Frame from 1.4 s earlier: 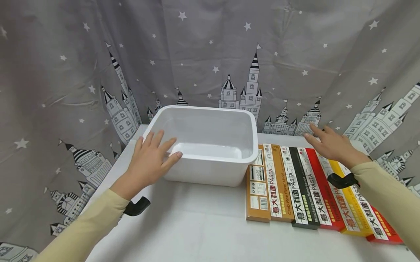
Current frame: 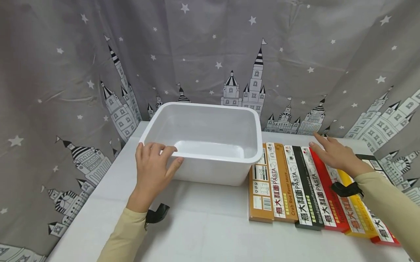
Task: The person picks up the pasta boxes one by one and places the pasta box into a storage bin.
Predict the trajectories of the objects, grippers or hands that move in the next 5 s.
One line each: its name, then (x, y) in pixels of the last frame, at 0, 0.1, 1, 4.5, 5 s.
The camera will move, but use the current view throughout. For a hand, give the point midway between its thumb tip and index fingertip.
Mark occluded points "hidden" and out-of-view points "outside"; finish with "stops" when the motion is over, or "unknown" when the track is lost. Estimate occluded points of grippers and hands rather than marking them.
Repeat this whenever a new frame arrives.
black pasta box: (379, 173) (379, 173) hidden (389, 187) (388, 181)
right hand: (304, 138) (305, 138) (339, 154) (388, 200) (391, 192)

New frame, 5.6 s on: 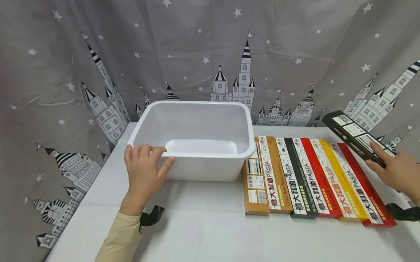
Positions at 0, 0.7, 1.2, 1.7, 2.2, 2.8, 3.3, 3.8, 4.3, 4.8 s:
black pasta box: (358, 140) (311, 115) (281, 102) (244, 100) (213, 114) (204, 126) (199, 128) (195, 131) (196, 133) (194, 135)
right hand: (361, 152) (316, 126) (286, 112) (251, 108) (220, 118) (206, 127) (199, 129) (195, 133) (194, 135) (192, 137)

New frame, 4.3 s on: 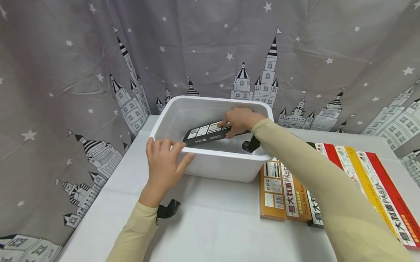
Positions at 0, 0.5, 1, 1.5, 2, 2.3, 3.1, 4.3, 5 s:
black pasta box: (217, 131) (215, 133) (215, 133) (216, 133) (216, 134) (216, 135) (220, 143) stops
right hand: (214, 132) (212, 134) (215, 134) (217, 134) (217, 135) (218, 135) (218, 128) (272, 110) (343, 148)

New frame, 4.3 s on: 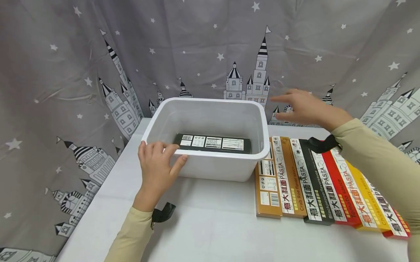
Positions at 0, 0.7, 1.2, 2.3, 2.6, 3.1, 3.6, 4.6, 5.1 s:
red pasta box: (390, 215) (390, 215) (390, 215) (385, 187) stops
right hand: (263, 109) (334, 144) (366, 176) (369, 187) (376, 187) (376, 193) (377, 193) stops

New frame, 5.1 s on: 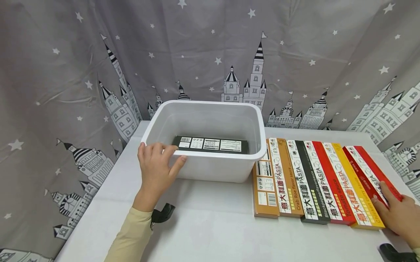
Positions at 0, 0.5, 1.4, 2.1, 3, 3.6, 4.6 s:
red pasta box: (374, 182) (375, 157) (328, 120) (274, 107) (221, 110) (207, 120) (205, 129)
right hand: (373, 191) (377, 168) (334, 133) (282, 121) (228, 118) (206, 124) (199, 132)

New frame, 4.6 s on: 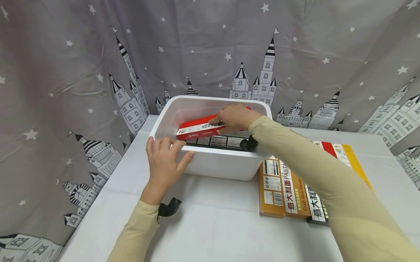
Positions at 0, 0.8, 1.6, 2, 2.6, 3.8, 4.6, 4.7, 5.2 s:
red pasta box: (213, 126) (214, 129) (214, 130) (214, 131) (215, 132) (217, 137) stops
right hand: (206, 129) (211, 133) (213, 133) (214, 134) (215, 133) (228, 120) (306, 132) (314, 138) (345, 169)

